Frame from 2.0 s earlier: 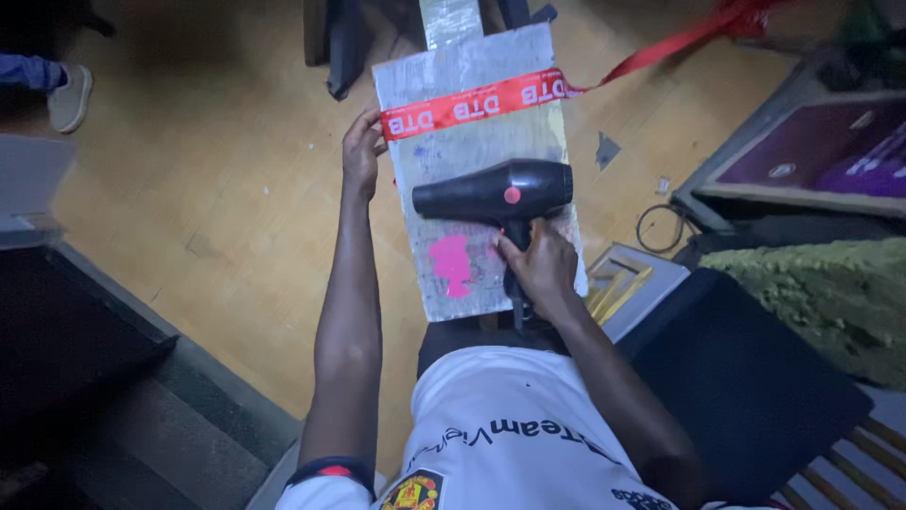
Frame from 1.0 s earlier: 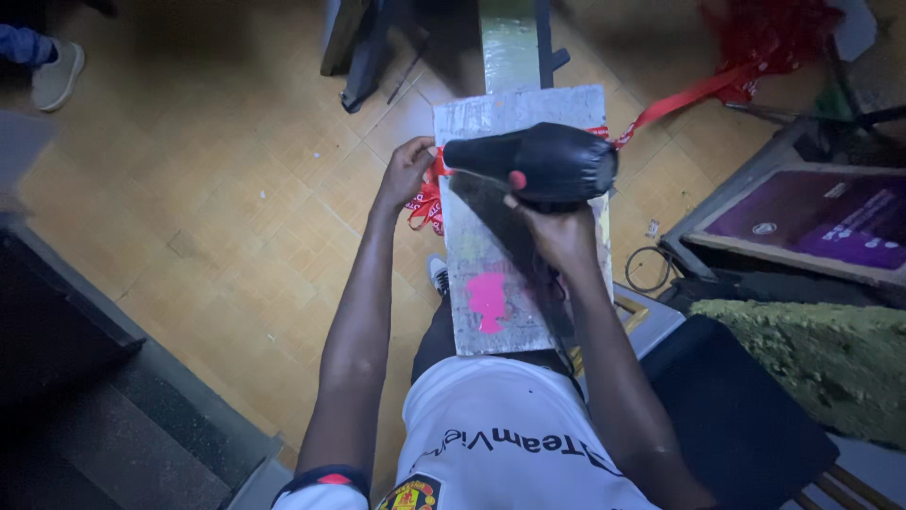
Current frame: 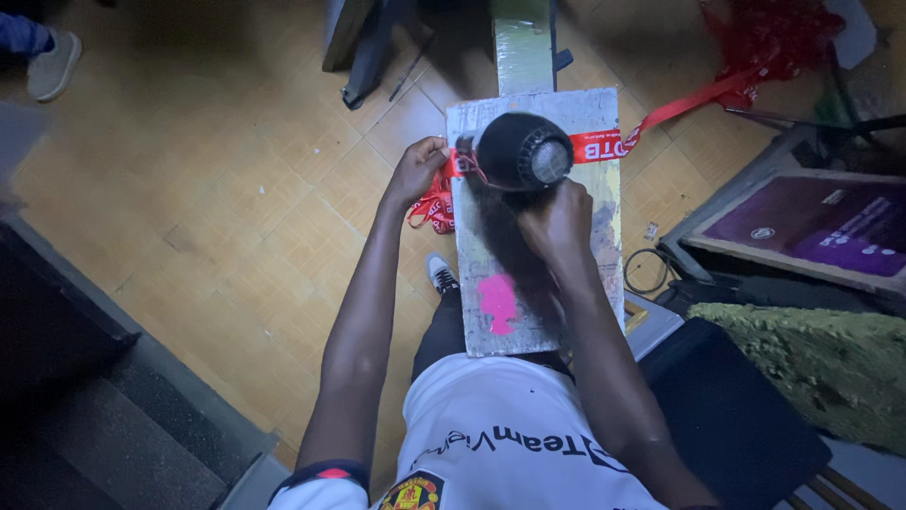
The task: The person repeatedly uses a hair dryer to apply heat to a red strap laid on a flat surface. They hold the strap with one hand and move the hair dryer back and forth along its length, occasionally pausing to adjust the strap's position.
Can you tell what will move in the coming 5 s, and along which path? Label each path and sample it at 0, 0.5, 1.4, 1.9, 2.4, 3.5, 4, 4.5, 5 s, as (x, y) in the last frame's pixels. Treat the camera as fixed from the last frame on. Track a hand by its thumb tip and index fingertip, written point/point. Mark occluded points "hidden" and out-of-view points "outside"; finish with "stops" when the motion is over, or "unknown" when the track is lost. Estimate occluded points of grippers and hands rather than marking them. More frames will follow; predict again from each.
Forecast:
black hair dryer: (521, 153) (518, 154) (503, 161) (519, 160) (508, 162) (599, 153) (568, 154) (571, 171) (667, 158)
red strap with white DTB lettering: (582, 147) (579, 148) (558, 151) (572, 148) (562, 147) (515, 157) (497, 158) (490, 159) (521, 153)
right hand: (533, 198)/(534, 203) (540, 200)/(536, 208) (533, 201)/(528, 203) (540, 206)/(537, 209) (535, 207)/(530, 209) (602, 196)/(608, 199) (577, 198)/(583, 196) (577, 210)/(586, 209) (645, 198)/(659, 208)

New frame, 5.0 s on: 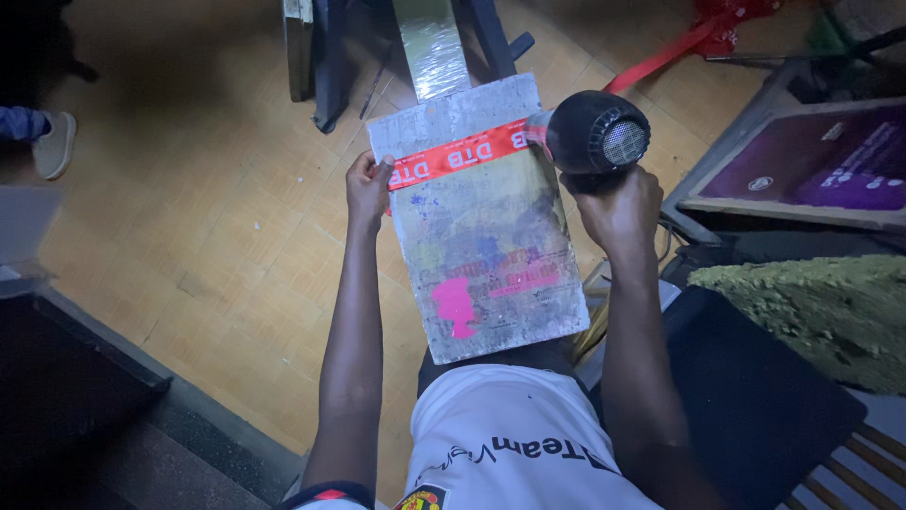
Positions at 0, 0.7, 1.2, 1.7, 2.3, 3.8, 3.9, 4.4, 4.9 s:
black hair dryer: (593, 135) (626, 128) (571, 147) (503, 157) (412, 162) (448, 188) (465, 189) (492, 202) (490, 238)
red strap with white DTB lettering: (467, 152) (470, 152) (467, 154) (448, 164) (488, 147) (477, 142) (472, 143) (471, 150) (472, 153)
left hand: (396, 155)/(393, 150) (394, 157)/(392, 149) (396, 156)/(394, 153) (377, 170)/(379, 171) (376, 178)/(382, 166) (383, 170)/(385, 168) (383, 168)/(385, 166) (387, 172)/(389, 168) (393, 181)/(392, 176)
right hand: (578, 179)/(598, 186) (599, 176)/(611, 191) (566, 188)/(576, 189) (526, 199)/(530, 206) (451, 190)/(452, 197) (439, 229)/(466, 192) (440, 225)/(468, 194) (477, 233)/(479, 243) (472, 264)/(488, 254)

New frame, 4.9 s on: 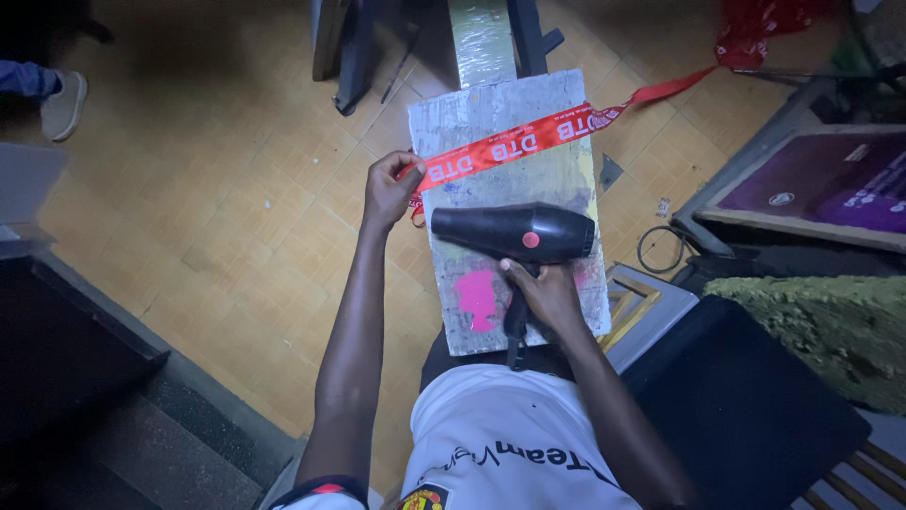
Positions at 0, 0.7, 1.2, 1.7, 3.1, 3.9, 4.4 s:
black hair dryer: (524, 234) (537, 247) (537, 247) (537, 247) (537, 247) (537, 247) (545, 246)
red strap with white DTB lettering: (507, 146) (502, 148) (498, 159) (494, 161) (511, 159) (514, 157) (509, 151)
left hand: (424, 169)/(423, 164) (422, 171)/(422, 164) (419, 169)/(421, 162) (415, 163)/(417, 145) (421, 166)/(425, 169) stops
right hand: (503, 259)/(517, 250) (553, 155)/(546, 150) (545, 153)/(564, 157) (540, 154)/(554, 157) (608, 140)/(601, 129) (628, 131)/(626, 123) (546, 281)/(559, 289)

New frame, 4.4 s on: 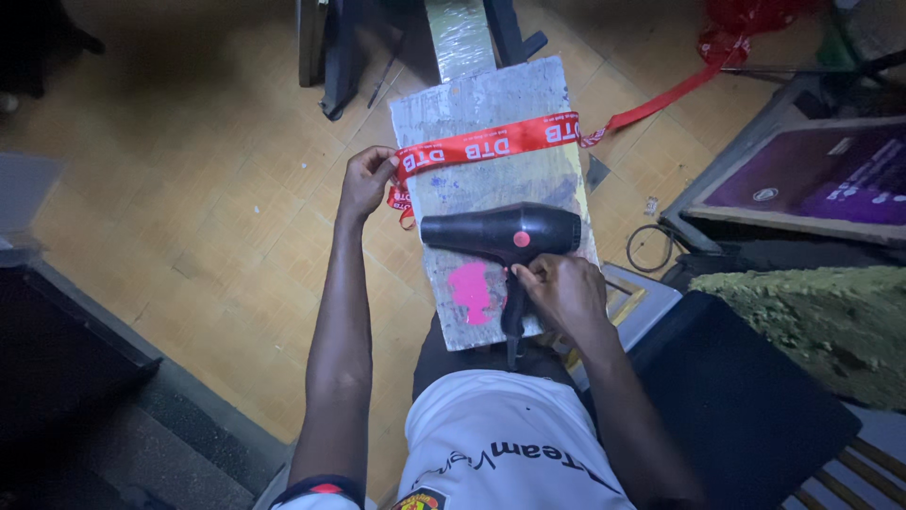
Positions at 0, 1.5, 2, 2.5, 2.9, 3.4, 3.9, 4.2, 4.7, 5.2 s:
black hair dryer: (517, 234) (458, 152) (431, 156) (449, 155) (431, 151) (481, 154) (511, 146) (515, 135) (533, 151) (526, 142)
red strap with white DTB lettering: (487, 143) (540, 133) (513, 138) (524, 136) (507, 139) (435, 161) (450, 155) (460, 153) stops
left hand: (400, 159)/(402, 157) (386, 157)/(393, 158) (385, 156)/(391, 157) (387, 158)/(392, 158) (377, 151)/(387, 152) (398, 159)/(389, 145) (400, 158)/(390, 149) (405, 159)/(394, 151) (400, 157)/(392, 151) (396, 155)/(385, 149)
right hand: (519, 269)/(533, 278) (440, 210)/(456, 203) (441, 213)/(454, 203) (458, 203)/(472, 198) (451, 205)/(459, 197) (491, 209)/(501, 202) (524, 207)/(532, 197) (528, 188)/(535, 184) (545, 203)/(552, 200) (533, 196)/(545, 187)

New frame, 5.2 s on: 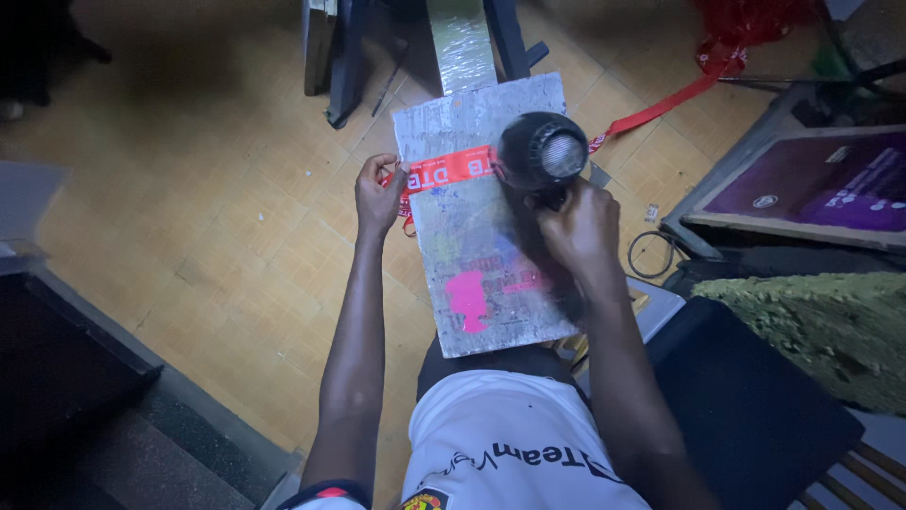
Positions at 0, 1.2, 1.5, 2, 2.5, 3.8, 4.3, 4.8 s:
black hair dryer: (541, 154) (607, 144) (542, 153) (516, 167) (433, 177) (513, 191) (509, 232) (513, 247)
red strap with white DTB lettering: (474, 164) (480, 164) (469, 167) (445, 172) (506, 152) (485, 149) (485, 159) (484, 160)
left hand: (408, 166)/(396, 160) (394, 165)/(389, 161) (396, 164)/(392, 160) (398, 166)/(395, 161) (382, 167)/(397, 160) (397, 172)/(402, 173) (401, 182)/(402, 179) (409, 190)/(408, 184)
right hand: (546, 206)/(558, 198) (584, 189)/(605, 194) (553, 204)/(556, 200) (512, 210)/(529, 211) (461, 217)/(461, 217) (490, 231)/(504, 208) (486, 271)/(491, 282) (505, 296)/(519, 305)

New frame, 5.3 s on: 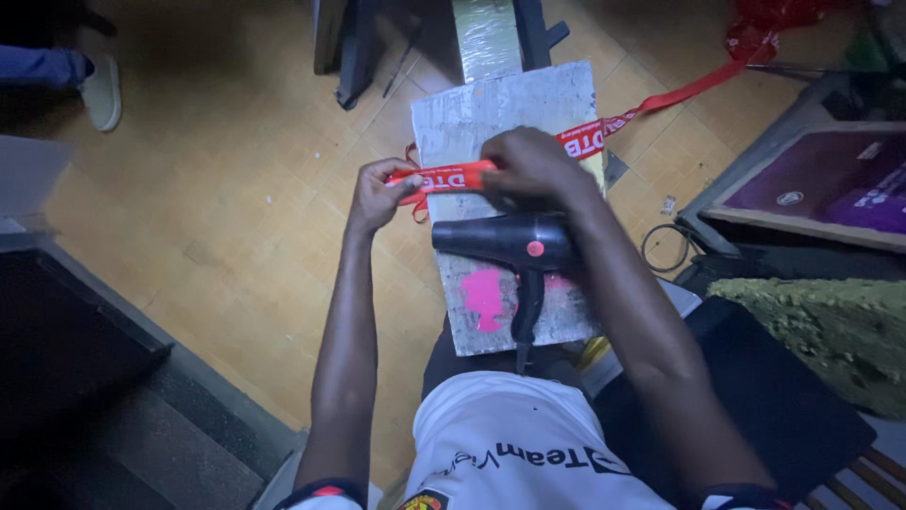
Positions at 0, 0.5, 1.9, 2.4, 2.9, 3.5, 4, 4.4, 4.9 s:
black hair dryer: (527, 244) (527, 244) (527, 244) (527, 244) (527, 244) (527, 244) (527, 244) (535, 239) (559, 212)
red strap with white DTB lettering: (467, 177) (492, 168) (521, 160) (522, 157) (520, 159) (513, 162) (515, 155) stops
left hand: (424, 182)/(420, 172) (410, 169)/(407, 157) (419, 165)/(419, 170) (423, 168)/(424, 173) (433, 170)/(431, 176) (424, 172)/(423, 175) (419, 165)/(425, 160) (418, 165)/(427, 160) (409, 161)/(420, 155)
right hand: (479, 183)/(490, 178) (540, 160)/(544, 163) (633, 123)/(623, 119) (619, 115)/(623, 113) (609, 131)/(615, 117) (602, 132)/(602, 125) (578, 271)/(577, 281) (525, 280)/(534, 270) (535, 253)/(533, 265)

